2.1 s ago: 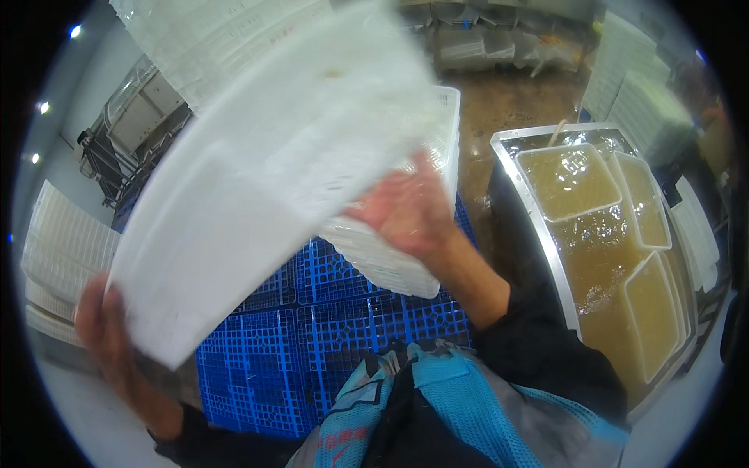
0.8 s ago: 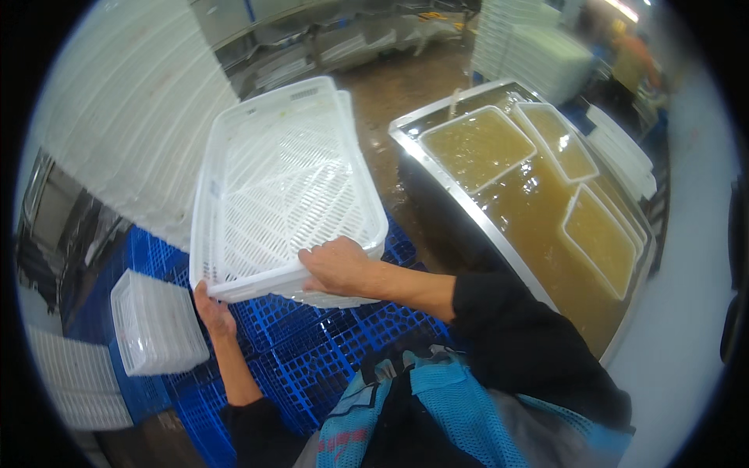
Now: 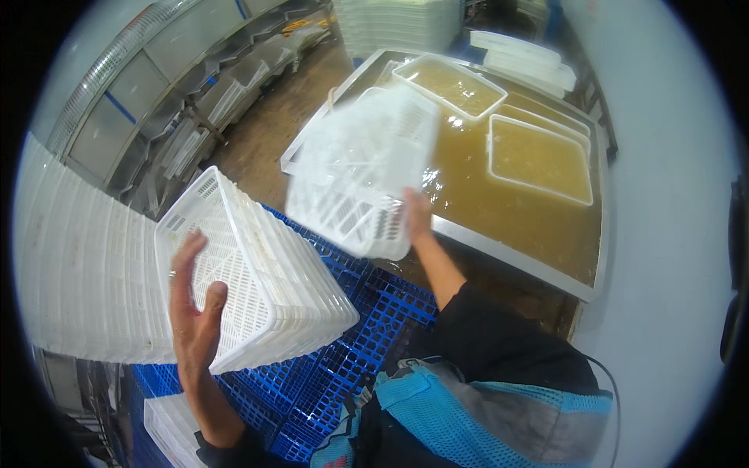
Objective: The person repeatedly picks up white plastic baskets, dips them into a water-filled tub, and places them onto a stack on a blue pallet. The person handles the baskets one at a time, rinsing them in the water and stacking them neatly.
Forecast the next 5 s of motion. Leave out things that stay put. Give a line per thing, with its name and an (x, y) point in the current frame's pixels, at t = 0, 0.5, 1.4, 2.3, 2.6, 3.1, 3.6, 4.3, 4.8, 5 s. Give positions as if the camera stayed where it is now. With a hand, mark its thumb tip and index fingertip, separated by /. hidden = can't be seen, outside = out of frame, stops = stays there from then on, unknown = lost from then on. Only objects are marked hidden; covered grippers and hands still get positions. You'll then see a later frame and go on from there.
white perforated plastic basket: (360, 173) (410, 180) (164, 252) (203, 281) (196, 285) (195, 286) (199, 277) (193, 242) stops
left hand: (222, 283)/(200, 242) (231, 326)/(231, 311) (143, 361)/(143, 349) (158, 379)/(162, 357) (161, 383)/(167, 361) (164, 384)/(167, 359) (164, 380)/(170, 358) (193, 350)/(200, 347) (194, 365)/(206, 366) (195, 359)/(208, 362)
right hand: (405, 190)/(402, 196) (475, 183)/(455, 176) (200, 328)/(198, 303) (208, 359)/(196, 330) (237, 304)/(236, 275) (238, 284)/(228, 264) (235, 269)/(233, 252) (399, 200)/(396, 195) (395, 197)/(399, 195) (391, 182)/(398, 178)

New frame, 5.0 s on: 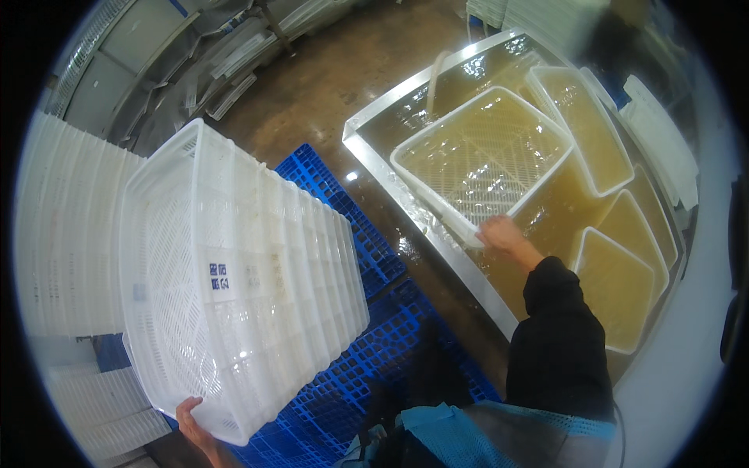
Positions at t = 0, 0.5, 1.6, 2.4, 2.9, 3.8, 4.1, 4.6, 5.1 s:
white perforated plastic basket: (482, 161) (490, 125) (212, 36) (264, 129) stops
white perforated plastic basket: (614, 287) (614, 287) (614, 287) (599, 308) (615, 299) (644, 189) outside (120, 317) (140, 379)
left hand: (185, 413)/(197, 406) (188, 410)/(200, 402) (193, 405)/(200, 397) (184, 400)/(184, 386) (187, 395)/(186, 382) (194, 397)/(192, 385) (195, 403)/(176, 390) (176, 431)/(159, 414) (148, 412)/(143, 388)
right hand: (478, 236)/(488, 233) (556, 93)/(557, 99) (135, 76)/(135, 39) (543, 331)/(543, 333) (624, 308)/(623, 313) unknown

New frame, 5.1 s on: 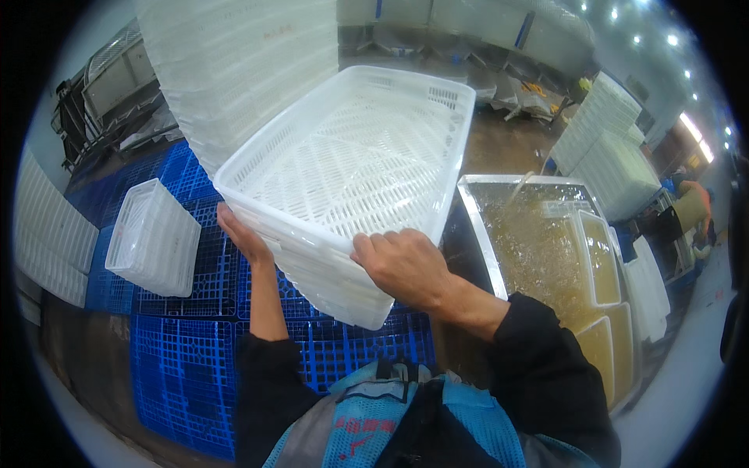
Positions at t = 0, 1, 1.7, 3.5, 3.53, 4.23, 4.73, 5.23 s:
white perforated plastic basket: (349, 164) (325, 186) (334, 184) (344, 152) stops
white perforated plastic basket: (589, 357) hidden hidden (597, 359) (596, 361) (605, 343) (632, 349) (635, 256)
left hand: (226, 211)/(229, 196) (211, 201)/(228, 185) (219, 200)/(232, 185) (328, 193)/(321, 181) (330, 191)/(323, 180) (291, 195)/(290, 186) (329, 199)/(332, 193) (406, 207)/(398, 210)
right hand: (371, 250)/(379, 252) (375, 247)/(387, 239) (374, 248)/(382, 234) (554, 346)/(559, 350) (553, 347)/(558, 351) (614, 340)/(609, 348) (683, 333)/(674, 337) (703, 307)/(699, 292)

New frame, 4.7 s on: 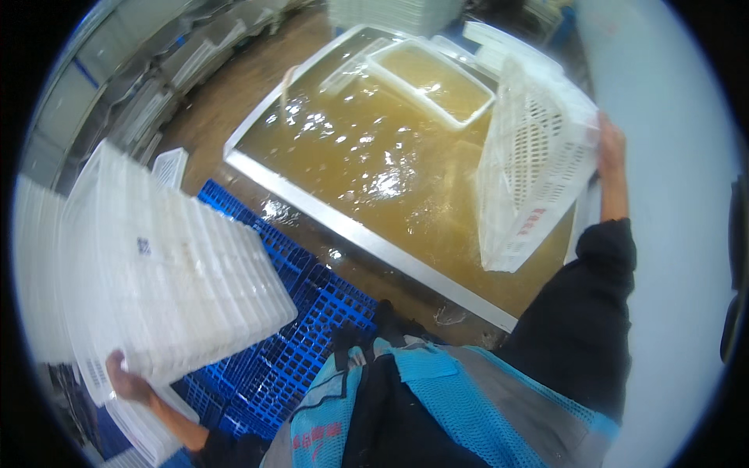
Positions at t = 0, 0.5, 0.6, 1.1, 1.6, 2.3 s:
white perforated plastic basket: (535, 164) (420, 70) (385, 61) (338, 170) (352, 136) (52, 353)
left hand: (115, 364)/(115, 352) (116, 354)/(125, 346) (118, 353)/(125, 347) (116, 351)/(125, 352) (117, 350)/(126, 346) (100, 419)/(90, 403)
right hand: (601, 110)/(591, 119) (618, 68)/(587, 46) (602, 74)/(573, 51) (459, 161)/(441, 149) (464, 100)/(441, 99) (68, 354)/(66, 338)

